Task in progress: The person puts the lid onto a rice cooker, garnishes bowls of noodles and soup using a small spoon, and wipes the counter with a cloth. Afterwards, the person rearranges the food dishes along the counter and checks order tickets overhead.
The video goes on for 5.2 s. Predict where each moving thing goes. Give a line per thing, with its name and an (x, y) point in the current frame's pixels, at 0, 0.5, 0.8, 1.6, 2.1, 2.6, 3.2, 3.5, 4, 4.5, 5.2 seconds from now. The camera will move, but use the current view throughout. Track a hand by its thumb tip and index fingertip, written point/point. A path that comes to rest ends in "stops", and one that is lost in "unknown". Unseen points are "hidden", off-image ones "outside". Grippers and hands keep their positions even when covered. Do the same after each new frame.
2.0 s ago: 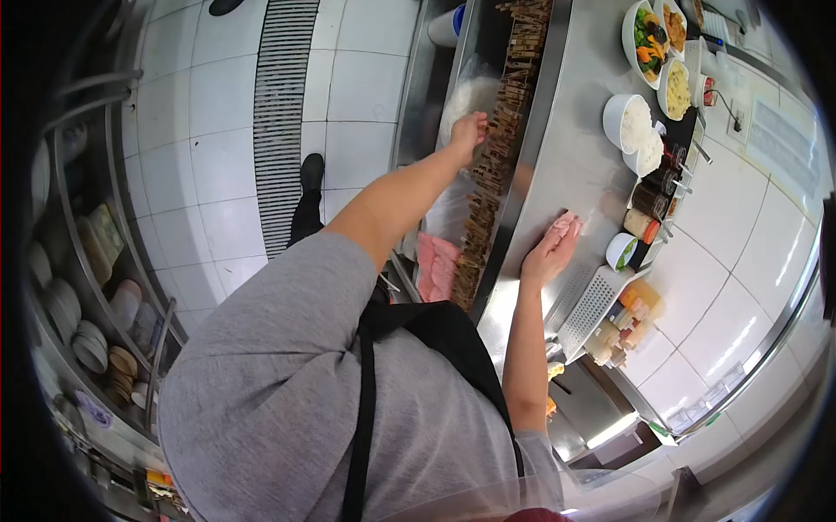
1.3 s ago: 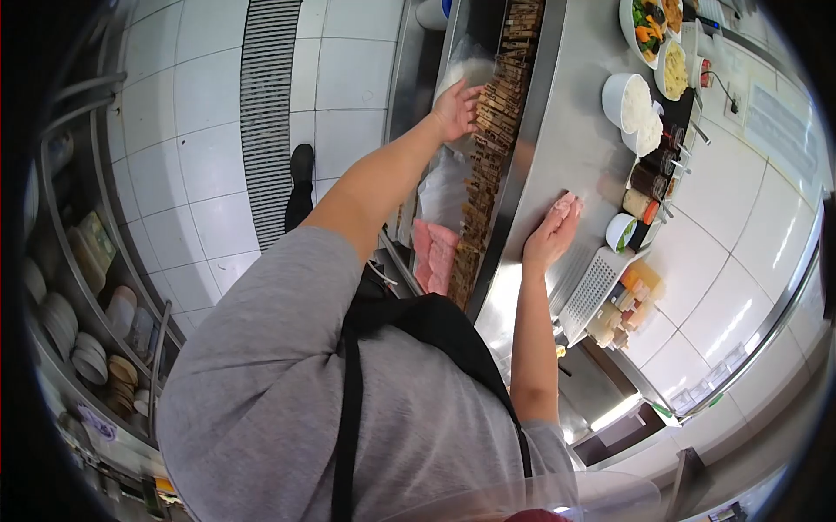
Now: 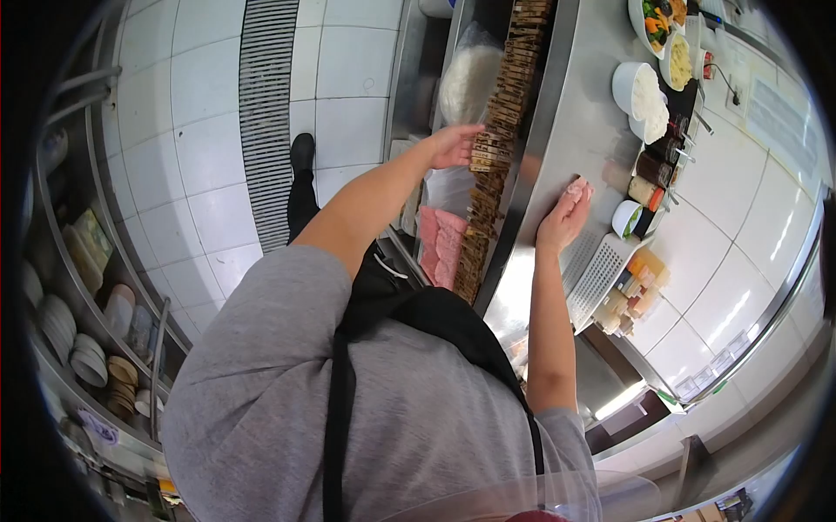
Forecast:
pink cleaning cloth: (575, 191) (574, 187) (575, 186) (578, 207) (570, 217) stops
wooden clothespin: hidden (488, 166) (486, 166) (440, 192) (533, 385) (559, 360) hidden hidden hidden hidden hidden
left hand: (481, 121)/(491, 134) (484, 157)/(483, 142) (478, 169)/(476, 148) (437, 190)/(430, 188) (527, 387)/(542, 376) (517, 387)/(523, 379) unknown
right hand: (571, 189)/(587, 181) (571, 193)/(588, 186) (572, 194)/(587, 188) (588, 230)/(609, 236) (528, 390)/(539, 386) (565, 363)/(564, 364) (577, 367)/(577, 365) (575, 385)/(577, 381) (577, 335)/(584, 327) (611, 205)/(628, 201) (658, 138)/(688, 163)

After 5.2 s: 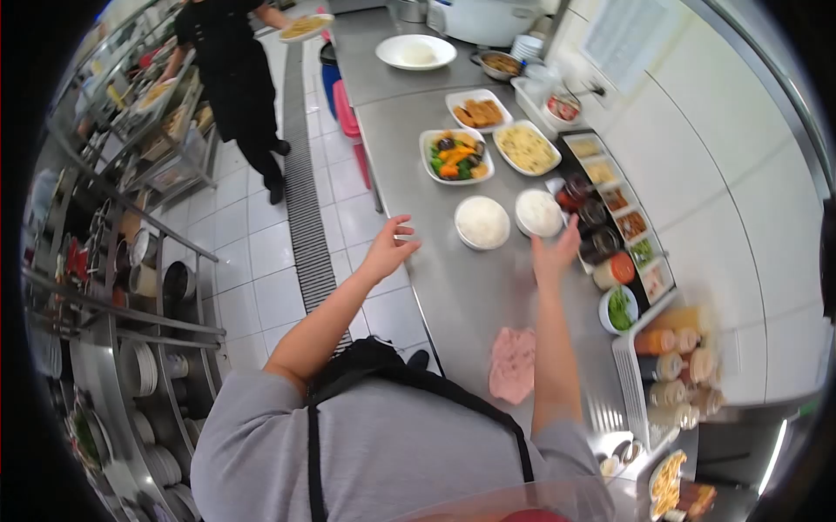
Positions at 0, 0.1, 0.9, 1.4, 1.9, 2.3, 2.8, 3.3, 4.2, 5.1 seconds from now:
white bowl of stir-fried noodles: (157, 94) (157, 94) (157, 94) (157, 94) (157, 94) (157, 94) (365, 27) (379, 55) (403, 101) (403, 101)
small metal tongs: hidden hidden (587, 144) (587, 144) (594, 125) (600, 109) (508, 47) (496, 51) (492, 55) (409, 66)
left hand: (416, 241)/(409, 215) (408, 219)/(402, 202) (356, 150)/(361, 148) (395, 173)/(402, 171) (360, 159)/(365, 156) (347, 122)/(351, 121) (357, 85)/(364, 89) (365, 82)/(373, 87) stops
right hand: (535, 231)/(576, 213) (526, 230)/(555, 213) (395, 185)/(394, 182) (582, 282)/(583, 285) (585, 149)/(596, 146) (599, 125)/(617, 127) (514, 53)/(525, 50) (511, 49)/(514, 49) (498, 55)/(511, 56) (416, 67)/(422, 72)

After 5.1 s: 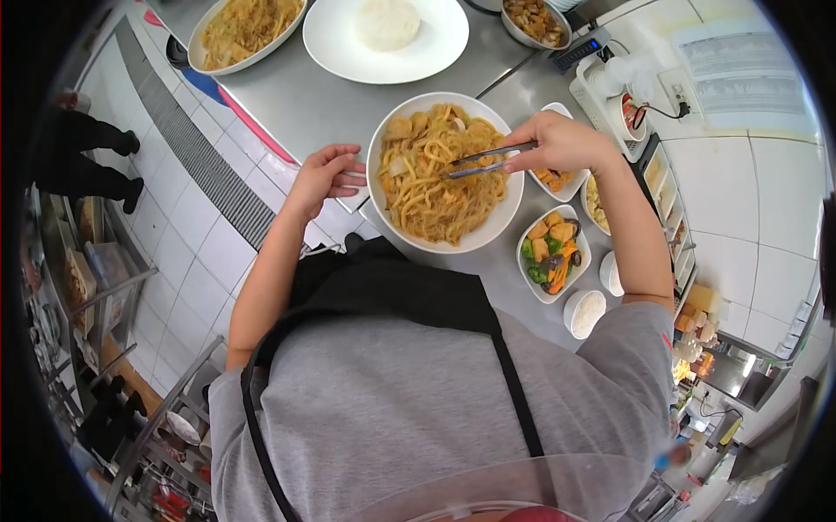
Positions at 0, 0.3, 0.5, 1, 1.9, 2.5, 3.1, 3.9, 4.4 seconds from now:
small metal tongs: (491, 159) (568, 22) (551, 27) outside (551, 2) outside outside outside hidden
left hand: (349, 151)/(358, 146) (350, 150)/(359, 146) (349, 150)/(357, 145) (348, 154)/(356, 148) (350, 152)/(358, 147) (348, 156)/(356, 148) (347, 156)/(356, 148) (248, 99)/(247, 91) (228, 63)/(236, 62)
right hand: (513, 167)/(509, 155) (579, 32)/(592, 29) (554, 29)/(573, 32) outside (564, 16)/(573, 8) outside outside (567, 5)/(588, 13) (620, 36)/(639, 35)

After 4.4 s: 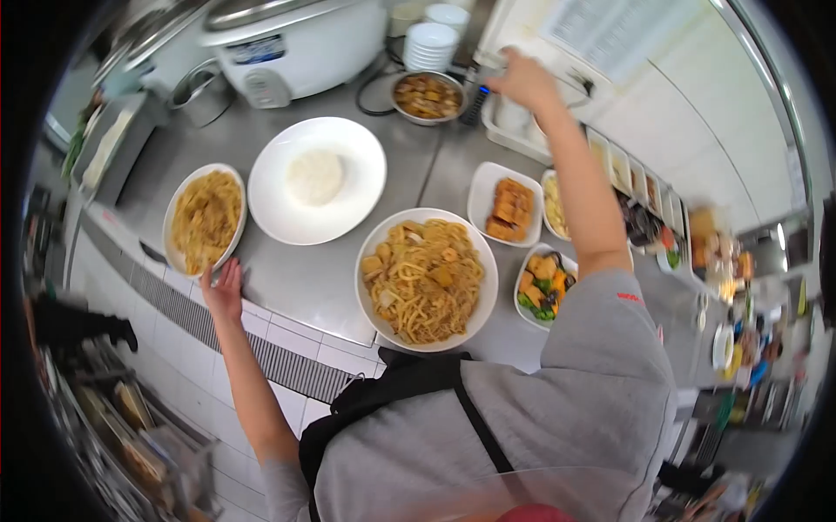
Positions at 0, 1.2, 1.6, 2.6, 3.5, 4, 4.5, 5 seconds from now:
pink cleaning cloth: hidden (649, 342) (649, 342) (649, 342) (621, 373) (596, 364) (600, 359) (597, 358)
white bowl of stir-fried noodles: (426, 279) (426, 284) (543, 331) (684, 321) stops
white bowl of stir-fried noodles: (205, 219) (201, 309) (263, 416) (648, 349) (652, 319) stops
left hand: (207, 262)/(213, 256) (210, 362)/(205, 344) (278, 485)/(262, 455) (639, 390)/(634, 371) (653, 373)/(650, 361) (632, 354)/(632, 345) (633, 342)/(633, 332) (631, 342)/(633, 333)
right hand: (493, 77)/(508, 61) (476, 319)/(478, 298) (605, 373)/(596, 339) (688, 357)/(681, 351) (680, 356)/(678, 350) (669, 196)/(664, 192) (674, 217)/(666, 211) (675, 214)/(669, 207)

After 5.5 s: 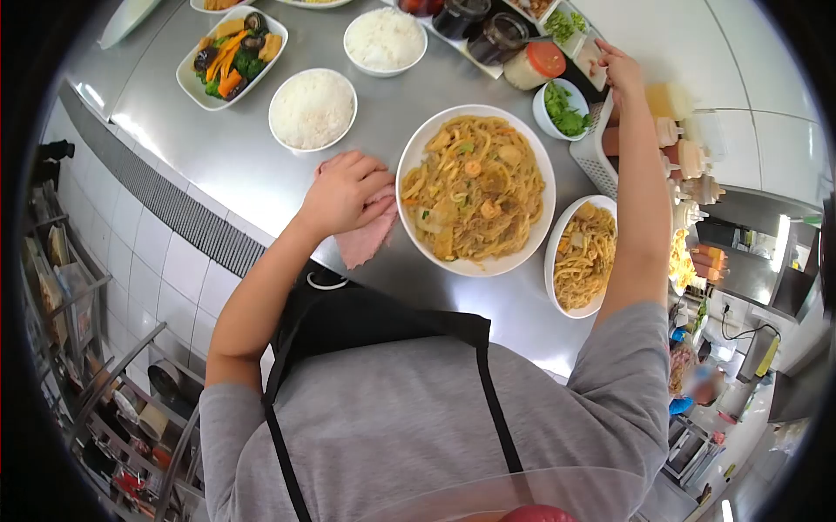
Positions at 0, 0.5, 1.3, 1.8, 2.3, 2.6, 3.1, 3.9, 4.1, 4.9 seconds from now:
small metal spoon: (584, 34) (572, 158) (581, 27) (579, 45) (612, 50) (650, 224) (630, 286) hidden hidden hidden
small metal spoon: (527, 4) (527, 4) (527, 4) (527, 4) (527, 4) (527, 4) (527, 4) (527, 4) (545, 2) (551, 11)
right hand: (603, 51)/(594, 38) (602, 184)/(593, 161) (605, 44)/(597, 35) (588, 55)/(578, 43) (626, 75)/(619, 57) (657, 260)/(659, 238) (635, 317)/(641, 301) (532, 10)/(543, 23) outside (564, 17)/(554, 10)

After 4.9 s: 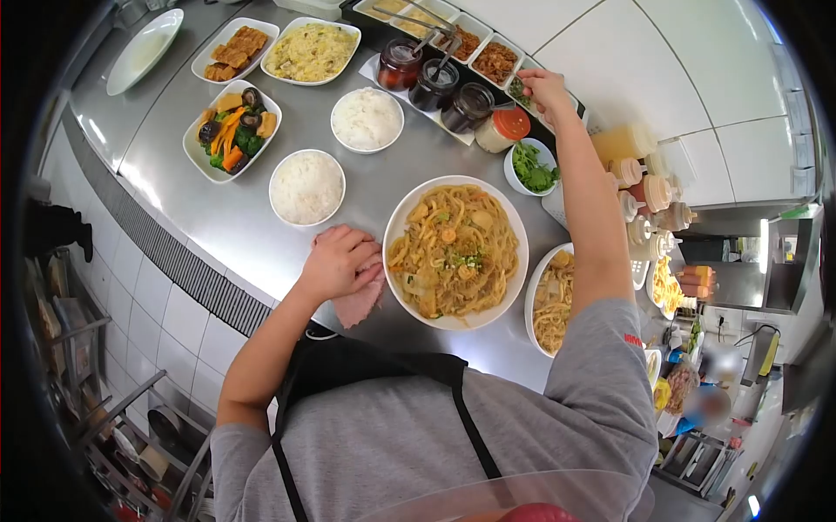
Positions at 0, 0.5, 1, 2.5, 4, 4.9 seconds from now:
pink cleaning cloth: (355, 286) (358, 292) (360, 292) (406, 181) (356, 261) (324, 368)
small metal spoon: (515, 73) (538, 125) (526, 220) (523, 63) (537, 74) hidden
left hand: (375, 263)/(377, 247) (376, 264)/(378, 250) (377, 264)/(379, 246) (404, 172)/(405, 160) (359, 269)/(362, 245) (319, 381)/(326, 346)
right hand: (526, 78)/(517, 71) (564, 143)/(552, 131) (565, 252)/(558, 239) (539, 72)/(532, 66) (554, 94)/(549, 84) (351, 354)/(343, 326)

